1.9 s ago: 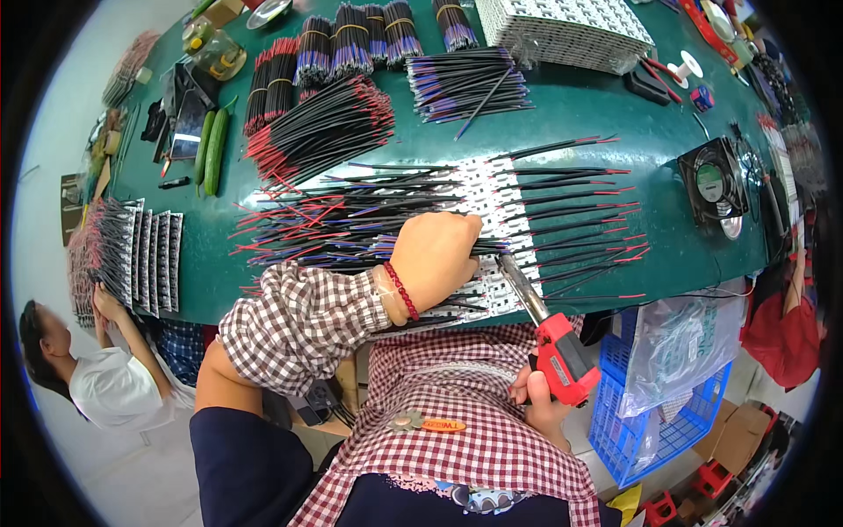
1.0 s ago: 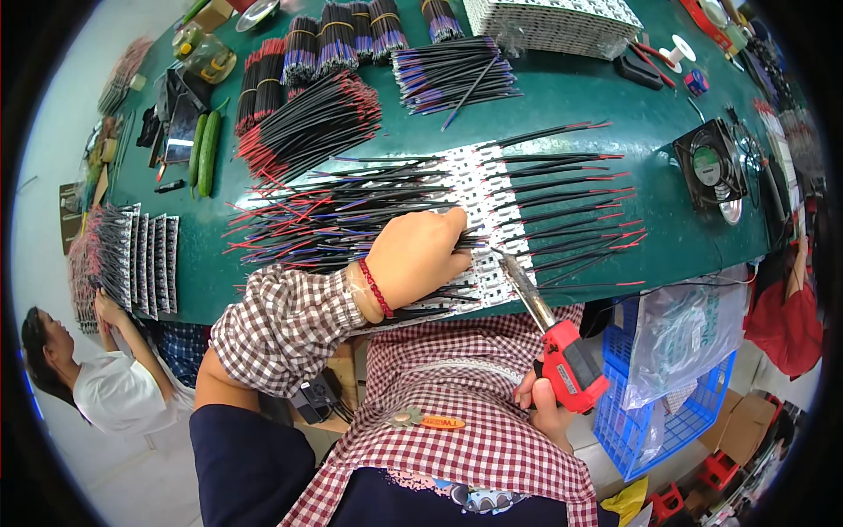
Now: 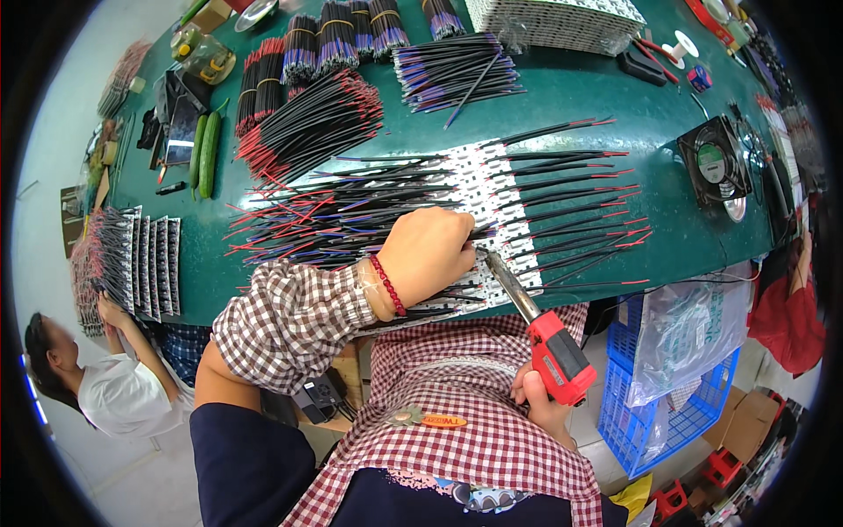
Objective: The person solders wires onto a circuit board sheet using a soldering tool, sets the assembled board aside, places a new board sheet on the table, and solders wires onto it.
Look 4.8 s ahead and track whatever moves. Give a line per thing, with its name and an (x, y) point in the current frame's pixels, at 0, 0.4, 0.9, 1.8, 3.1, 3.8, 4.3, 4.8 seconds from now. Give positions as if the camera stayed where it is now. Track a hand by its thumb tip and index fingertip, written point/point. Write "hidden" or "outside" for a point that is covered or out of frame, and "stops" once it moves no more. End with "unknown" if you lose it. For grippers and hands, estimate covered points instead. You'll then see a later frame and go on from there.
red soldering gun: (553, 349) (556, 349) (559, 355) (565, 358) (572, 371) (557, 364) stops
handful of black wires with blue tips: (472, 236) (473, 234) (477, 241) (483, 245) (474, 251) (478, 260) (484, 256) (476, 256)
left hand: (468, 247)/(456, 240) (466, 245)/(456, 241) (471, 252)/(459, 245) (467, 255)/(462, 245) (473, 262)/(462, 251) (472, 270)/(458, 258) stops
right hand: (519, 379)/(522, 356) (520, 380)/(525, 356) (533, 378)/(524, 386) (535, 384)/(542, 357) (547, 394)/(537, 388) (524, 393)/(529, 369) (531, 389)/(523, 394) (540, 392)/(529, 396)

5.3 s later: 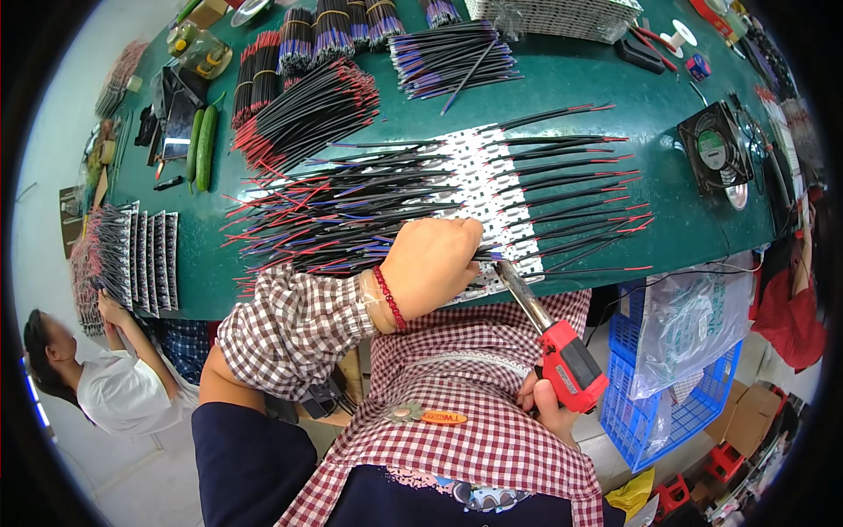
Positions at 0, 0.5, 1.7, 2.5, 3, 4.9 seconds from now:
red soldering gun: (565, 357) (568, 358) (574, 360) (601, 335) (592, 364) (566, 374)
handful of black wires with blue tips: (479, 256) (486, 256) (485, 257) (447, 240) (457, 256) (485, 260)
left hand: (471, 264)/(460, 247) (469, 262)/(467, 248) (467, 261)/(465, 247) (455, 238)/(451, 236) (456, 260)/(456, 239) (475, 271)/(466, 256)
right hand: (540, 380)/(529, 388) (542, 382)/(532, 388) (545, 386)/(550, 359) (569, 362)/(571, 334) (566, 387)/(566, 355) (539, 396)/(528, 400)

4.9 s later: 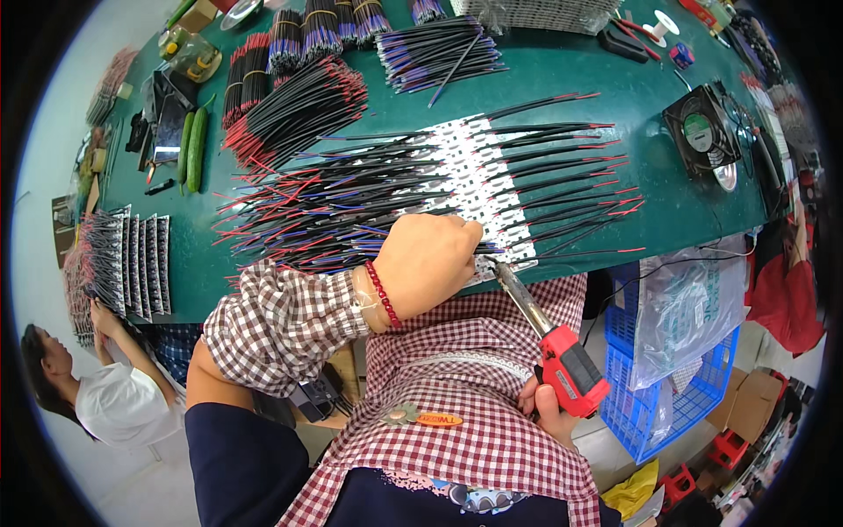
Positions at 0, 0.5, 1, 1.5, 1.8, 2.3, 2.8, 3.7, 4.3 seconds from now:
red soldering gun: (565, 362) (558, 360) (569, 364) (586, 368) (588, 370) (565, 368) stops
handful of black wires with blue tips: (478, 249) (481, 257) (485, 260) (465, 257) (466, 265) (474, 262) (484, 261) (481, 257) (487, 270)
left hand: (468, 261)/(458, 246) (471, 267)/(462, 253) (473, 269)/(462, 255) (452, 267)/(450, 261) (467, 272)/(470, 254) (470, 268)/(462, 262) (470, 269)/(467, 260) (470, 267)/(460, 260) (475, 278)/(468, 266)
right hand: (539, 386)/(529, 391) (532, 385)/(523, 388) (543, 387)/(531, 389) (563, 390)/(544, 392) (566, 395)/(548, 392) (542, 394)/(534, 390) stops

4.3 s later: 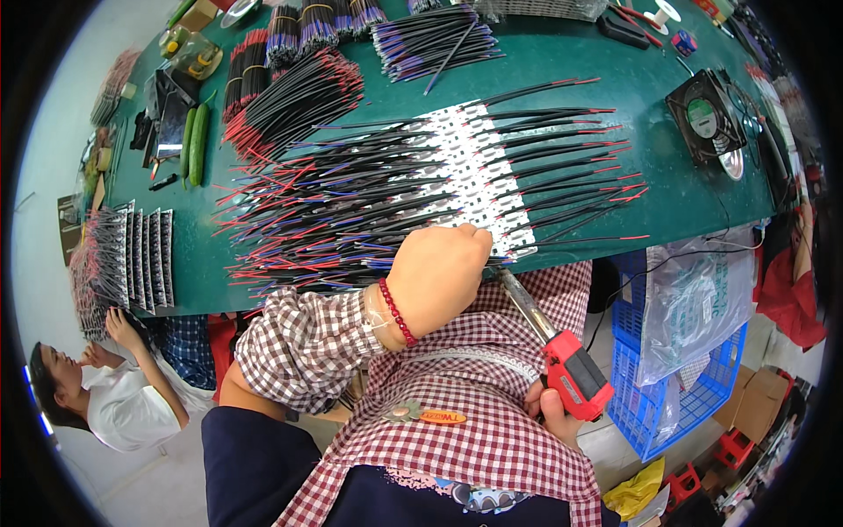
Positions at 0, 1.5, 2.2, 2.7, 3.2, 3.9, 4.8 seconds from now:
red soldering gun: (569, 366) (581, 368) (662, 275) (681, 268) (698, 268) (534, 172) (707, 209)
handful of black wires with blue tips: (487, 261) (487, 264) (456, 233) hidden hidden (298, 242) hidden
left hand: (475, 269)/(467, 257) (473, 271)/(465, 259) (458, 232)/(444, 198) (531, 230)/(521, 179) (518, 198)/(516, 184) (346, 223)/(332, 213) (495, 145)/(493, 122)
right hand: (543, 391)/(535, 390) (555, 391)/(541, 392) (653, 301)/(625, 269) (675, 290)/(652, 263) (690, 291)/(667, 258) (542, 195)/(508, 179) (699, 231)/(677, 193)

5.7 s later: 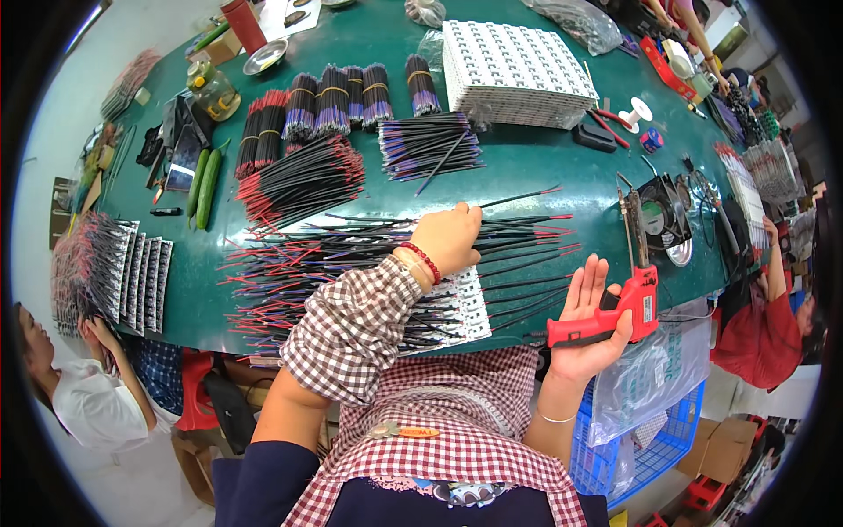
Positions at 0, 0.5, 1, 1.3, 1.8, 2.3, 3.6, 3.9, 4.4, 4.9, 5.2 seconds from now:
red soldering gun: (639, 300) (652, 307) (662, 316) (655, 307) (459, 211) (603, 257) (533, 275) (519, 270) (520, 273) stops
handful of black wires with blue tips: hidden hidden hidden (472, 225) (251, 231) (433, 204) (428, 208) (429, 210) (439, 212) stops
left hand: (473, 253)/(467, 226) (473, 246)/(478, 234) (473, 244)/(479, 232) (472, 238)/(474, 226) (284, 218)/(280, 212) (431, 206)/(425, 200) (432, 214)/(426, 207) (433, 214)/(430, 206) (436, 213)/(432, 210) stops
right hand: (631, 313)/(619, 289) (643, 321)/(632, 295) (654, 329)/(643, 303) (644, 319)/(632, 292) (450, 226)/(432, 216) (589, 275)/(572, 261) (517, 301)/(515, 288) (502, 297)/(502, 305) (504, 298)/(501, 314) (507, 300)/(506, 296) (505, 303)/(502, 305)

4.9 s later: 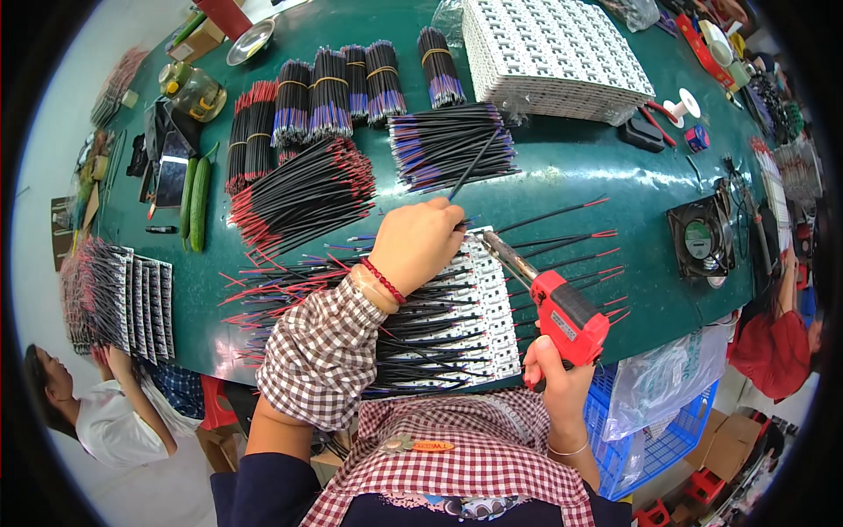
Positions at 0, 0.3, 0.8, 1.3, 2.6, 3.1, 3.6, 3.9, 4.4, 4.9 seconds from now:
red soldering gun: (562, 308) (556, 310) (555, 310) (566, 313) (570, 317) (555, 317) (557, 318) (570, 323) (585, 335) (560, 332)
right hand: (540, 339)/(539, 330) (537, 340)/(533, 339) (534, 341)/(534, 330) (545, 340)/(543, 326) (550, 344)/(549, 327) (533, 348)/(531, 337) (534, 347)/(534, 334) (547, 350)/(547, 332) (561, 362)/(560, 341) (537, 361)/(536, 345)

